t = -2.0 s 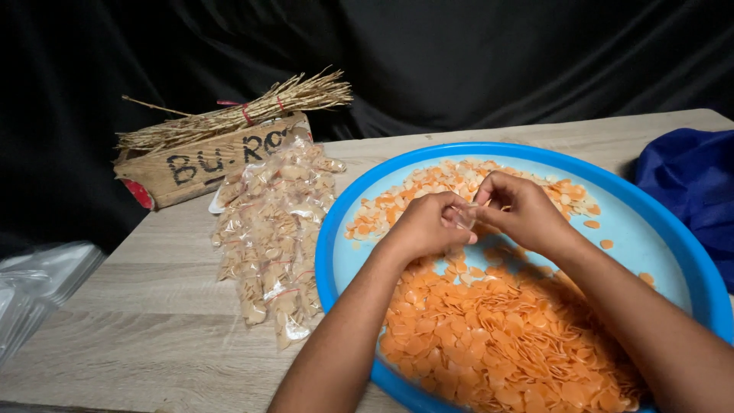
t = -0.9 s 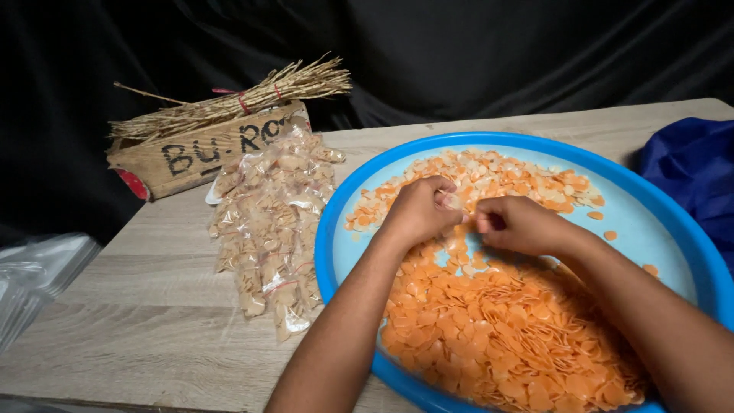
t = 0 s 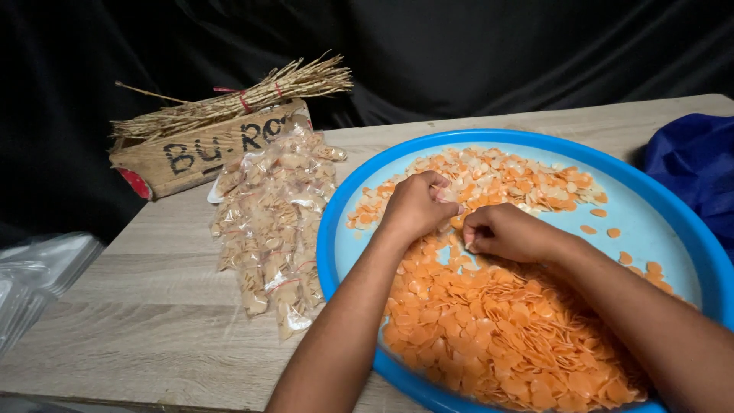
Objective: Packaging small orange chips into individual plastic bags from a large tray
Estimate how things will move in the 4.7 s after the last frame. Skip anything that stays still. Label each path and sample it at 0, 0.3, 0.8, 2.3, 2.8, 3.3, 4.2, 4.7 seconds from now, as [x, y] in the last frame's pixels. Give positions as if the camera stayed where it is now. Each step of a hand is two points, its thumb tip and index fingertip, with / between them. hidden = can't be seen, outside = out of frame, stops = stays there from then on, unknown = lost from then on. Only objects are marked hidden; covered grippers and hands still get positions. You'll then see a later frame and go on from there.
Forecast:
small clear plastic bag: [445, 197] [446, 198] [464, 208] [431, 184] [435, 184] [435, 185] [437, 186] [450, 192]
left hand: [462, 213]/[449, 188] [461, 212]/[447, 187] [466, 228]/[470, 196] [447, 199]/[433, 175] [449, 196]/[435, 174] [450, 199]/[435, 176] [450, 198]/[437, 176] [459, 211]/[456, 182]
right hand: [472, 254]/[474, 251] [468, 258]/[470, 254] [484, 198]/[480, 194] [457, 249]/[449, 253] [452, 251]/[429, 259] [457, 245]/[446, 254] [434, 259]/[433, 257] [482, 187]/[475, 187]

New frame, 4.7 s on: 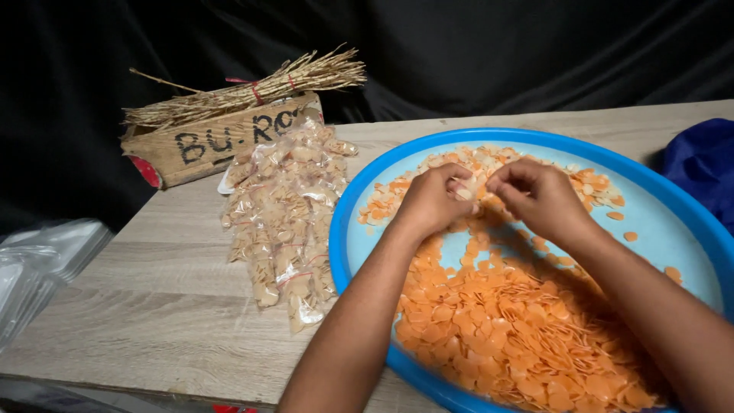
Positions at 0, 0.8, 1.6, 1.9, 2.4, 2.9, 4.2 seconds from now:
small clear plastic bag: [464, 190] [417, 174] [421, 173] [425, 174] stops
left hand: [474, 210]/[471, 180] [436, 184]/[421, 163] [439, 183]/[425, 163] [442, 185]/[427, 165] [444, 187]/[430, 167] stops
right hand: [497, 186]/[490, 185] [437, 259]/[430, 245] [487, 227]/[467, 218] [504, 204]/[488, 202] [515, 215]/[499, 224] [491, 228]/[491, 222] [521, 247]/[512, 235]

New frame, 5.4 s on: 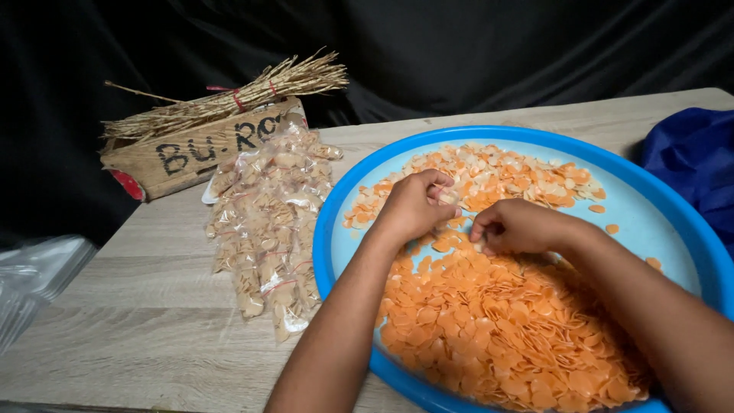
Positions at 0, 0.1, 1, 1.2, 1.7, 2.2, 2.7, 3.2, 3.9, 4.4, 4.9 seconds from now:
small clear plastic bag: [446, 200] [446, 200] [463, 210] [459, 212] [459, 218] [458, 222] [462, 223] [450, 206] [454, 207] [451, 211] [451, 215]
left hand: [458, 213]/[450, 186] [461, 216]/[452, 188] [471, 236]/[476, 201] [470, 229]/[472, 198] [473, 216]/[468, 182] [472, 215]/[468, 195] [476, 209]/[470, 187] [457, 196]/[455, 173] [458, 197]/[454, 170] [456, 202]/[456, 175] [458, 207]/[459, 181]
right hand: [485, 248]/[483, 246] [484, 252]/[484, 249] [477, 193]/[467, 187] [485, 211]/[468, 209] [475, 205]/[472, 208] [480, 197]/[469, 201] [481, 208]/[477, 215] [517, 175]/[502, 174] [507, 209]/[506, 206] [502, 198]/[497, 201] [498, 197]/[489, 206]

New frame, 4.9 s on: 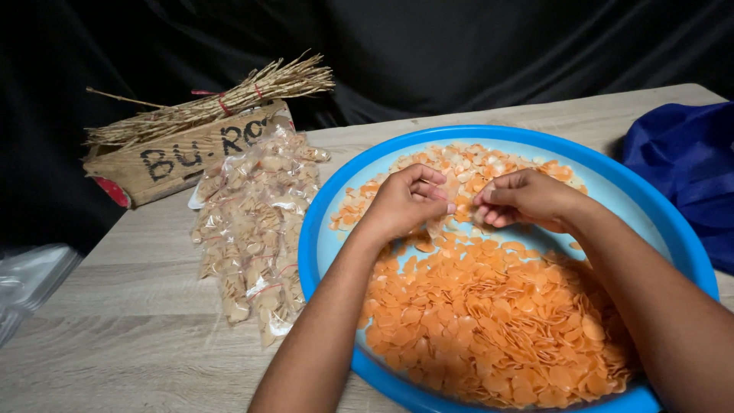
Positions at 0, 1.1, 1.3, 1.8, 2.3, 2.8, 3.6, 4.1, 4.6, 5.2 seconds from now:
left hand: [444, 207]/[444, 181] [447, 211]/[446, 185] [449, 210]/[445, 185] [449, 211]/[447, 185] [452, 213]/[446, 186] [450, 214]/[445, 188] [451, 229]/[451, 200] [447, 221]/[442, 194] stops
right hand: [484, 196]/[475, 205] [484, 202]/[482, 202] [479, 224]/[473, 220] [478, 236]/[480, 233] [459, 239]/[458, 234] [474, 207]/[468, 212] [457, 199]/[450, 189] [473, 211]/[470, 211] [490, 212]/[496, 210] [472, 233]/[479, 225]

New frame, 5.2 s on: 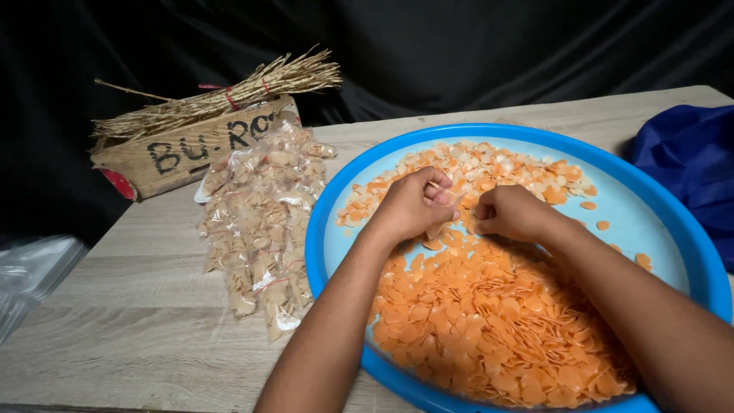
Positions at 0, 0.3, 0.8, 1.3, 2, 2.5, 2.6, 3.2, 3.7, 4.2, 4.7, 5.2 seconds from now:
right hand: [478, 231]/[484, 224] [490, 221]/[494, 218] [493, 225]/[503, 226] [511, 238]/[515, 235] [508, 221]/[501, 218] [510, 245]/[507, 237] [508, 249]/[510, 242] [503, 236]/[496, 243] [491, 248]/[495, 247] [490, 220]/[490, 229] [494, 230]/[494, 233] [493, 236]/[494, 239]

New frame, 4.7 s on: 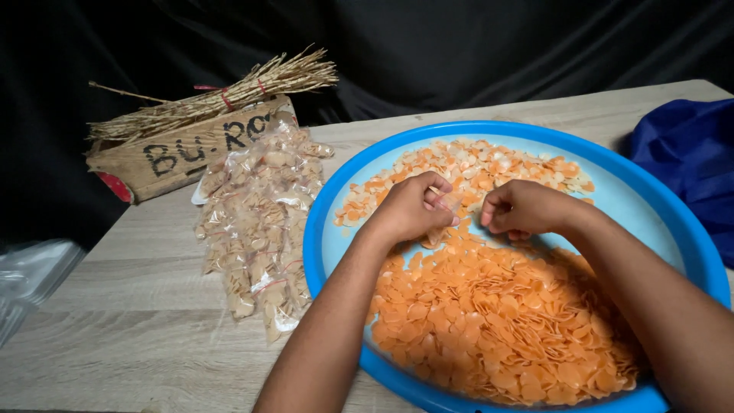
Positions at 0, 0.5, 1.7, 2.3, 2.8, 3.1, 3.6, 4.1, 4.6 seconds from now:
left hand: [452, 223]/[447, 195] [455, 225]/[452, 198] [452, 225]/[454, 196] [454, 224]/[454, 196] [454, 226]/[454, 197] [453, 226]/[454, 198] [455, 228]/[455, 200] [459, 230]/[459, 201] [459, 229]/[461, 201]
right hand: [492, 228]/[491, 231] [490, 234]/[492, 237] [509, 184]/[493, 189] [498, 211]/[497, 207] [487, 214]/[491, 217] [494, 210]/[500, 215] [491, 224]/[498, 220] [483, 192]/[476, 186] [461, 195]/[455, 187]

